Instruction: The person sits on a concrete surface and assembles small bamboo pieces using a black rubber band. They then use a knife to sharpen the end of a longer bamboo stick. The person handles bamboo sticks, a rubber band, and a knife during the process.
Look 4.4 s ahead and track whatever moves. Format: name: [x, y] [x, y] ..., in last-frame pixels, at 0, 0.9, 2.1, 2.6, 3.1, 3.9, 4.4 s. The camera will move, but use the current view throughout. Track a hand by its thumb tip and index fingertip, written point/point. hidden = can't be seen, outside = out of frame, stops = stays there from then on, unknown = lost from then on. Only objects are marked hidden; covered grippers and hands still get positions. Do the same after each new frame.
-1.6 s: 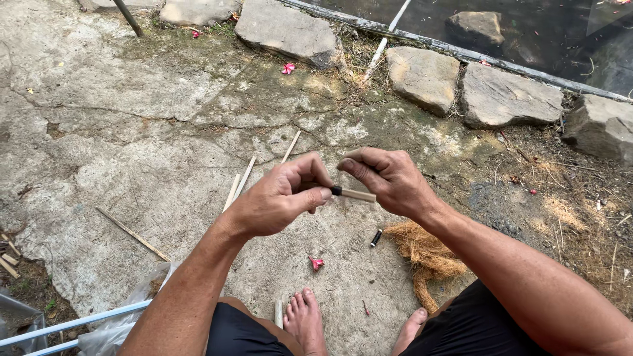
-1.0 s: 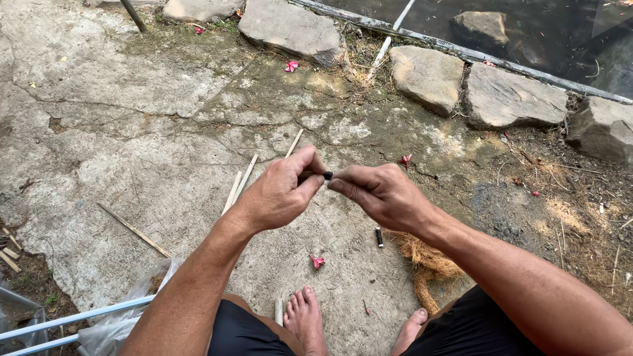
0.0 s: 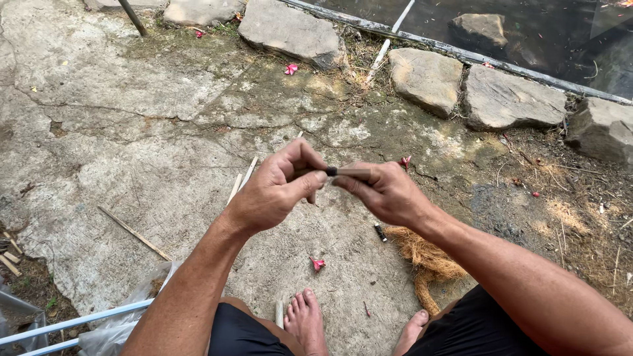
short bamboo piece with black binding: [335, 172] [326, 175] [326, 185] [334, 194] [341, 180] [338, 178] [335, 173]
right hand: [339, 186]/[334, 183] [336, 193]/[329, 190] [338, 188]/[333, 185] [343, 178]/[336, 176] [341, 179]/[336, 177] [339, 184]/[336, 183] [334, 198]/[327, 194]

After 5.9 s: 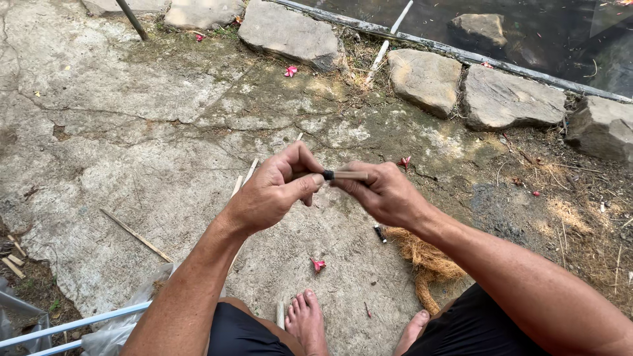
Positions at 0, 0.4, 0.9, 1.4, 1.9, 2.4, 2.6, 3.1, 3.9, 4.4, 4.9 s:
short bamboo piece with black binding: [332, 175] [330, 171] [324, 178] [333, 194] [335, 191] [339, 187] [323, 173] [328, 183] [332, 189] [340, 191] [332, 172]
small spool of black thread: [380, 234] [379, 237] [376, 238] [379, 236] [374, 238] [369, 231] [361, 225] [367, 224] hidden hidden hidden
right hand: [336, 188]/[332, 189] [335, 191]/[329, 190] [334, 191]/[329, 187] [338, 183]/[332, 180] [342, 176]/[336, 175] [338, 179]/[331, 176] [335, 192]/[329, 188] [337, 182]/[332, 179] [337, 184]/[331, 181] [342, 178]/[335, 175] [338, 187]/[333, 189]

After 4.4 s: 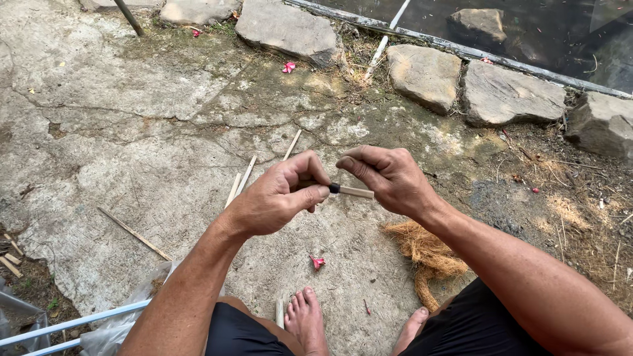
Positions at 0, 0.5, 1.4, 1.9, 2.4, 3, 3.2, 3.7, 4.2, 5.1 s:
short bamboo piece with black binding: [339, 189] [331, 170] [327, 162] [324, 179] [338, 197] [328, 164] [331, 188] [337, 194] [337, 181] [333, 174]
small spool of black thread: hidden hidden [360, 165] [355, 153] [337, 143] [321, 128] [320, 127] [320, 125] [310, 127] [303, 133]
left hand: [324, 186]/[322, 186] [318, 177]/[316, 177] [316, 174]/[315, 174] [320, 182]/[317, 182] [323, 193]/[322, 193] [317, 175]/[316, 173] [320, 187]/[318, 186] [324, 191]/[321, 190] [322, 186]/[320, 185] [320, 181]/[319, 180]
right hand: [341, 175]/[334, 172] [337, 185]/[332, 186] [334, 187]/[327, 181] [333, 188]/[328, 183] [338, 179]/[333, 175] [331, 193]/[325, 185] [336, 183]/[330, 178] [341, 176]/[333, 173] [336, 178]/[329, 175] [335, 182]/[328, 179]

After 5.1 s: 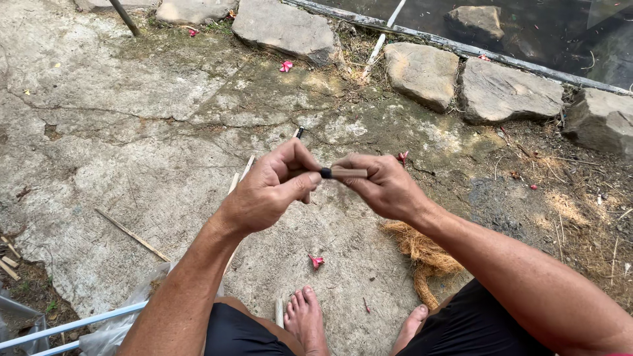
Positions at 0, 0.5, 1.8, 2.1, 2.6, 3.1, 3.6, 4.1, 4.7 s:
short bamboo piece with black binding: [330, 173] [320, 166] [323, 163] [329, 174] [324, 166] [321, 160] [320, 168] [320, 182] [329, 174]
small spool of black thread: [300, 133] [304, 139] [338, 140] [339, 139] [343, 136] [350, 127] [355, 122] [351, 125] [360, 126]
right hand: [332, 181]/[325, 178] [326, 195]/[322, 192] [332, 191]/[326, 189] [336, 178]/[329, 177] [331, 189]/[325, 186] [328, 194]/[324, 193] [327, 196]/[322, 193] [333, 185]/[328, 183] [335, 177]/[330, 178]

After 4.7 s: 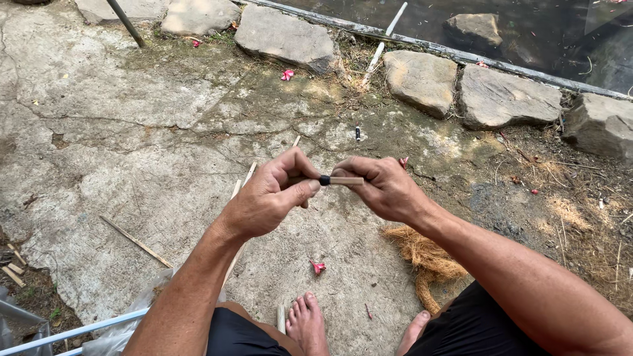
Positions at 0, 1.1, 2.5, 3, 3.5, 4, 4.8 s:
short bamboo piece with black binding: [328, 180] [319, 178] [334, 200] [330, 186] [322, 172] [320, 178] [323, 171]
small spool of black thread: [358, 133] [362, 139] [333, 145] [339, 141] [339, 129] [327, 121] [339, 109]
right hand: [334, 184]/[330, 184] [327, 200]/[322, 195] [336, 183]/[330, 183] [333, 188]/[328, 187] [326, 203]/[322, 200] [326, 206]/[323, 204] [327, 199]/[322, 196]

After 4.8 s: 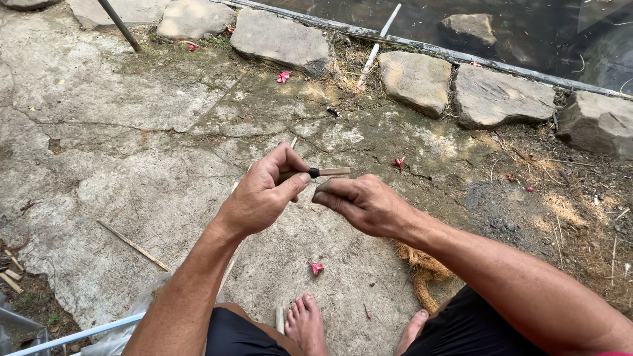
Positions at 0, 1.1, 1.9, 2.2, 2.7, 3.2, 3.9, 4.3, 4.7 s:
short bamboo piece with black binding: [318, 172] [328, 207] [327, 208] [311, 190] [323, 207] [322, 200] [324, 204] stops
small spool of black thread: [332, 111] [322, 110] [315, 115] [313, 116] [298, 109] [290, 108] [290, 117] [289, 121] [287, 122]
left hand: [308, 182]/[307, 182] [313, 202]/[311, 201] [313, 204]/[311, 203] [307, 194]/[305, 193] [311, 202]/[308, 201] stops

